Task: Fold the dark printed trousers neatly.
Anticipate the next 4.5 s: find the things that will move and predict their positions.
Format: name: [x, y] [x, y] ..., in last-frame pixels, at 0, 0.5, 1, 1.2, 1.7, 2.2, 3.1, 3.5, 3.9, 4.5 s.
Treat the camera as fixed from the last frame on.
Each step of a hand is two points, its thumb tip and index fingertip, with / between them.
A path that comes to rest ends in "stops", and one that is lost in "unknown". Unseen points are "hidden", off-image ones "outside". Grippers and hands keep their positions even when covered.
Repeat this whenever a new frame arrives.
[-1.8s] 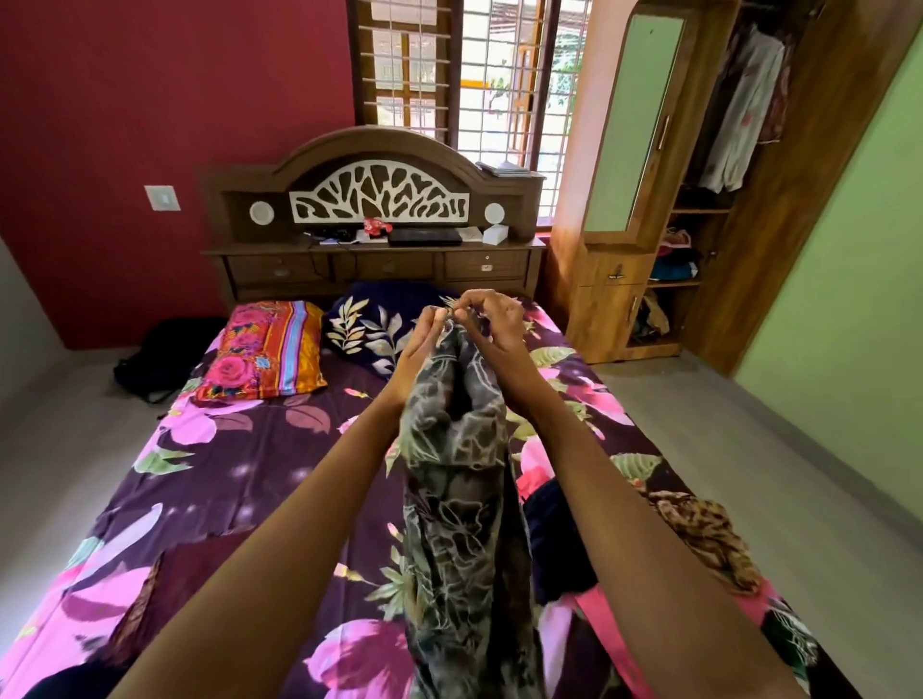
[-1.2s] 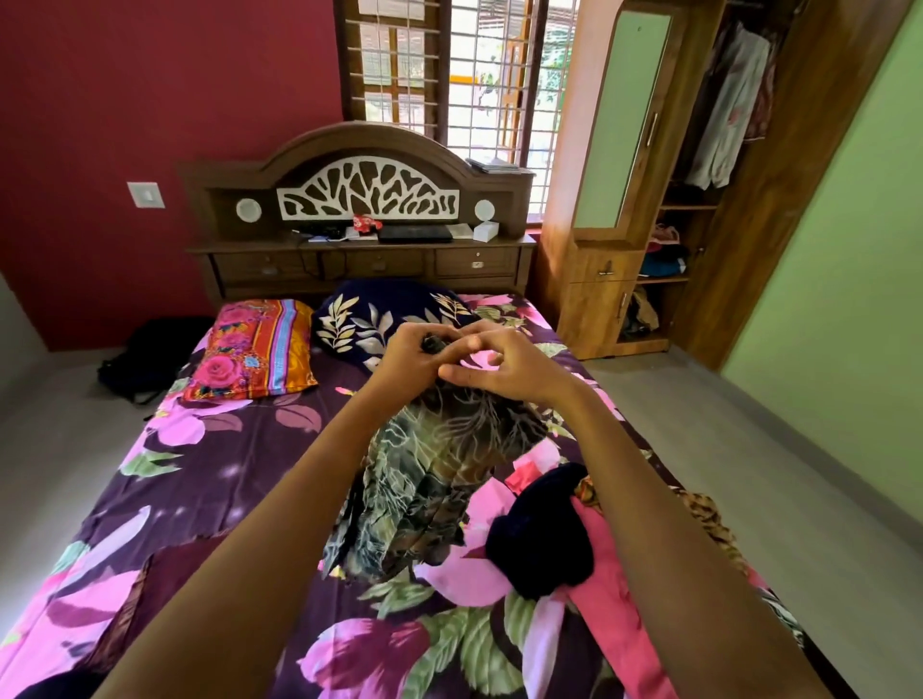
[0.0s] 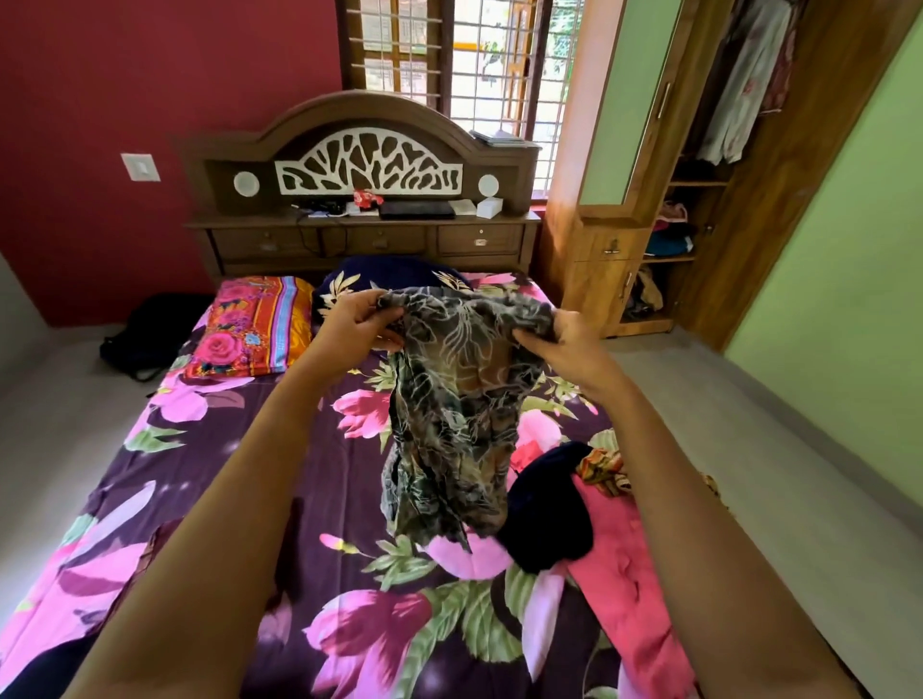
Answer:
dark leaf-printed trousers: [454, 411] [447, 440] [444, 477] [438, 432] [450, 425] [399, 474] [466, 462] [459, 493] [445, 483] [412, 354]
left hand: [393, 312]/[403, 312] [376, 311]/[381, 320] [393, 329]/[387, 331] [410, 373]/[409, 374] [450, 368]/[462, 337] [423, 320]/[424, 313] [405, 374]/[397, 349] [406, 358]/[394, 326] [380, 354]/[374, 358] [373, 296]/[368, 293]
right hand: [515, 332]/[512, 319] [511, 311]/[518, 321] [504, 314]/[498, 316] [486, 302]/[472, 303] [448, 329]/[438, 321] [468, 371]/[477, 369] [512, 363]/[503, 354] [519, 366]/[509, 344] [499, 366]/[496, 352] [479, 306]/[471, 289]

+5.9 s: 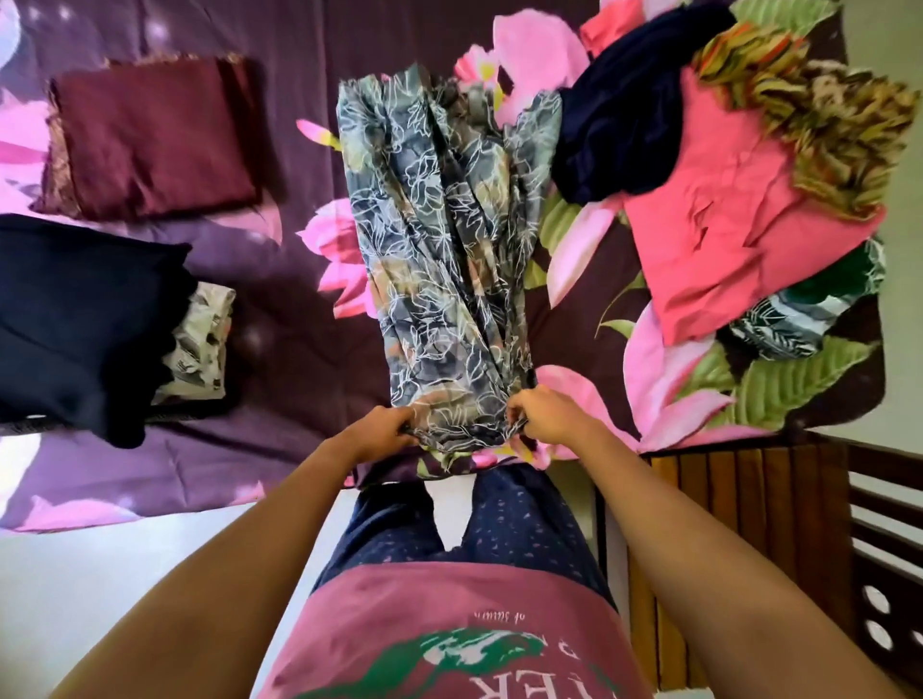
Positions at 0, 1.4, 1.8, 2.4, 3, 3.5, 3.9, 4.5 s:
dark leaf-printed trousers: [447, 259] [447, 246] [445, 238] [445, 228] [444, 238] [448, 241] [447, 239] [448, 215]
left hand: [413, 444]/[405, 432] [404, 199]/[383, 180] [395, 194]/[396, 169] [423, 180]/[410, 169] [404, 190]/[401, 189] [414, 180]/[411, 177] [419, 187]/[409, 179] [477, 203]/[474, 188]
right hand: [535, 427]/[513, 428] [439, 177]/[433, 179] [419, 158]/[419, 174] [429, 145]/[432, 137] [421, 138]/[436, 147] [443, 167]/[460, 151] [451, 154]/[453, 155] [479, 114]/[473, 74]

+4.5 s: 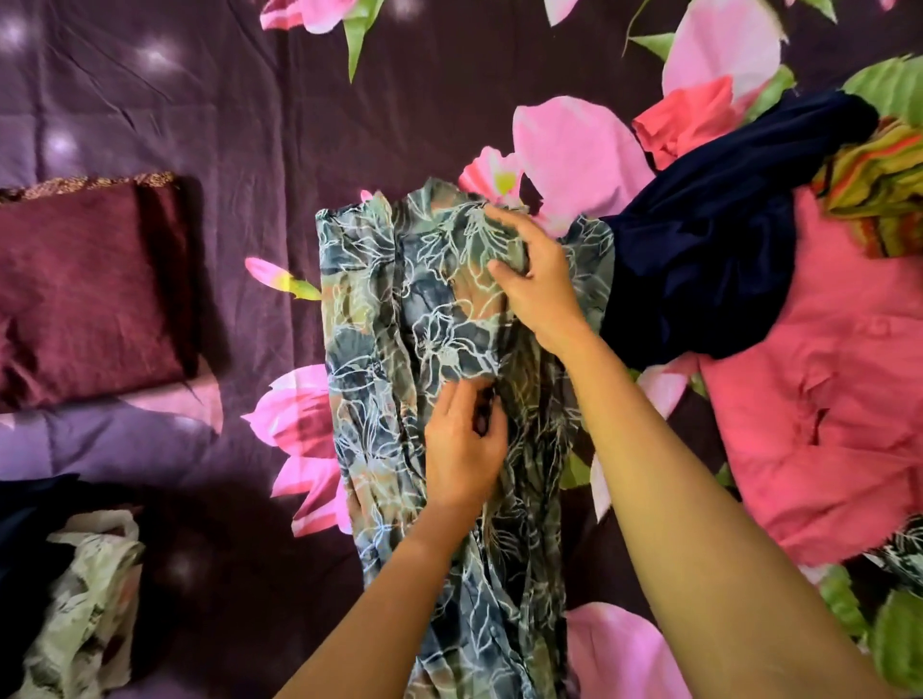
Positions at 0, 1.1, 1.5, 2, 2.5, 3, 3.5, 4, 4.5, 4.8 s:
dark leaf-printed trousers: [450, 425] [473, 430] [466, 431] [481, 412] [479, 429] [480, 463] [481, 480] [488, 487] [485, 469] [484, 462]
left hand: [494, 402]/[489, 380] [458, 402]/[432, 391] [439, 397]/[439, 390] [559, 412]/[562, 403] [511, 491]/[545, 452] [502, 591]/[502, 566] [471, 646]/[487, 599] outside/[465, 638] outside outside
right hand: [495, 271]/[486, 216] [484, 313]/[480, 293] [407, 311]/[431, 266] [582, 291]/[591, 262] [508, 344]/[510, 315] [534, 515]/[526, 484] [511, 685]/[523, 655] outside/[598, 681] outside/[522, 695] outside

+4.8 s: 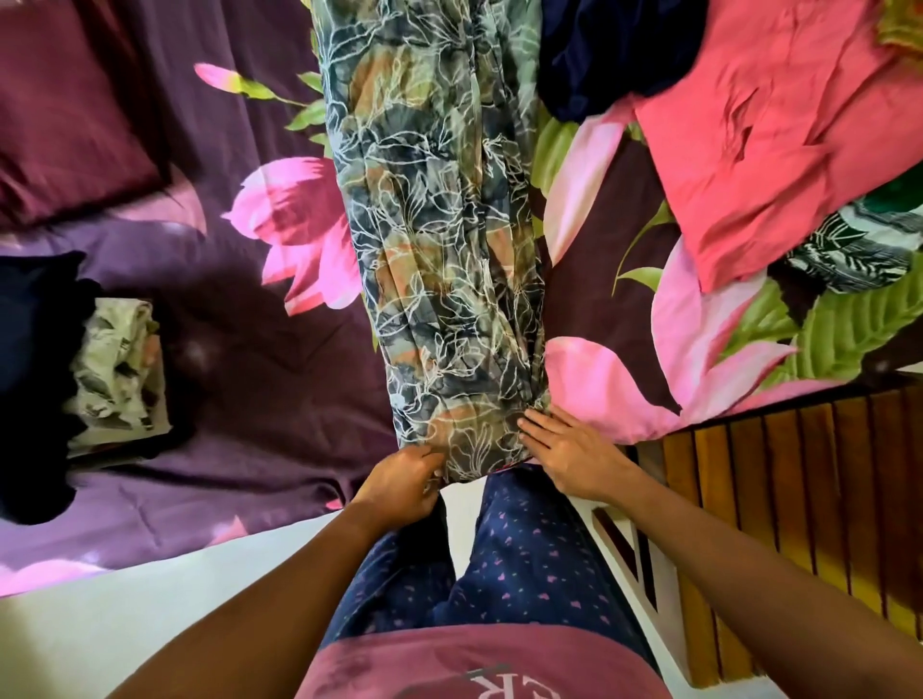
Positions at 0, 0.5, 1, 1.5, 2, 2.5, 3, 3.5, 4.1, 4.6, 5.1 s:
dark leaf-printed trousers: [444, 223] [441, 229] [436, 224] [439, 226] [456, 267] [444, 228] [448, 226] [448, 229] [449, 270] [441, 229] [444, 255]
left hand: [438, 481]/[438, 477] [445, 419]/[420, 431] [438, 431]/[452, 431] [404, 466]/[416, 397] [465, 457]/[461, 455] [405, 329]/[397, 328] [389, 363]/[416, 332] [371, 350]/[400, 296] [387, 328]/[406, 332] [422, 242]/[393, 203] [420, 277]/[375, 244]
right hand: [549, 471]/[529, 441] [476, 447]/[490, 377] [526, 468]/[476, 388] [534, 424]/[483, 386] [576, 443]/[537, 435] [522, 255]/[513, 235] [554, 313]/[498, 300] [549, 291]/[493, 286] [513, 259]/[527, 283] [433, 209]/[433, 164] [448, 248]/[453, 203]

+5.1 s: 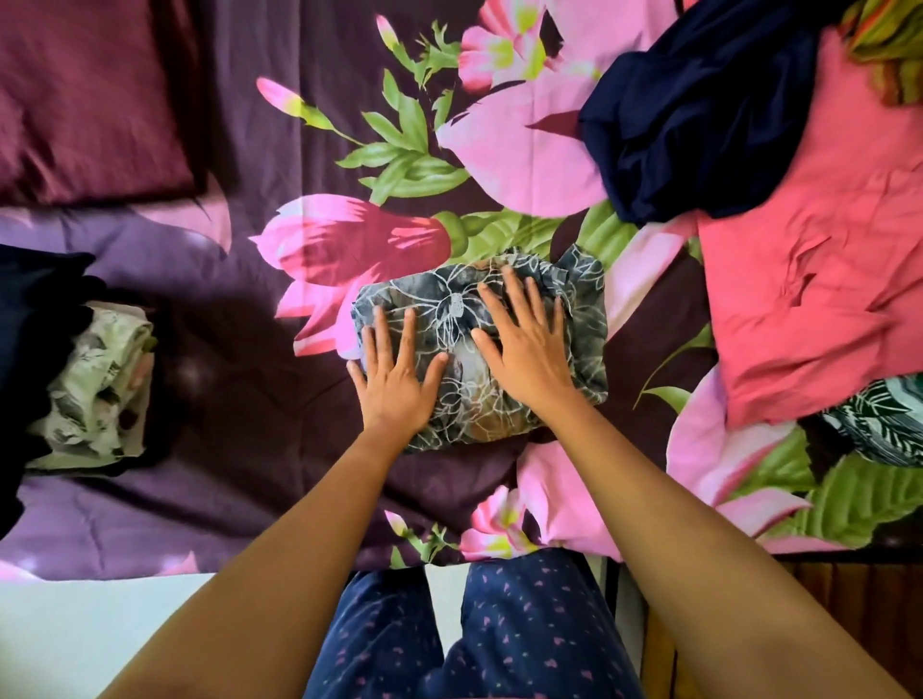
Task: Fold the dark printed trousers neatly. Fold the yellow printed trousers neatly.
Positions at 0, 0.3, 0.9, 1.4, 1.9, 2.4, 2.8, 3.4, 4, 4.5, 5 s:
dark leaf-printed trousers: [473, 350] [473, 351] [415, 367] [85, 330] outside outside outside [162, 78] stops
left hand: [441, 352]/[402, 307] [405, 351]/[350, 357] [313, 350]/[318, 363] outside outside outside outside [200, 200]/[211, 167] outside/[862, 274] outside outside
right hand: [477, 330]/[492, 282] [492, 333]/[602, 310] [459, 323]/[506, 293] [118, 272]/[233, 209] outside/[27, 13] outside outside [299, 178]/[370, 177] outside outside outside

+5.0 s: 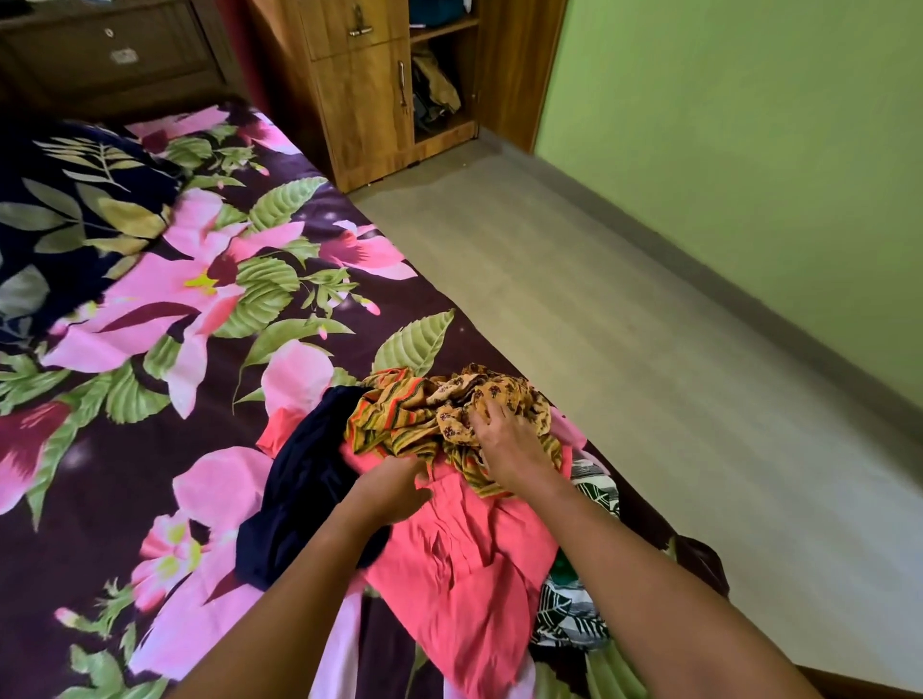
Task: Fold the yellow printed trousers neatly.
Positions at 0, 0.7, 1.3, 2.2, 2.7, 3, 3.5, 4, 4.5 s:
yellow printed trousers: [499, 404] [502, 410] [416, 465] hidden hidden hidden hidden hidden outside
left hand: [431, 486]/[426, 470] [455, 447]/[458, 397] [299, 337]/[350, 353] unknown
right hand: [497, 442]/[473, 404] [454, 425]/[458, 421] [441, 439]/[438, 432] unknown

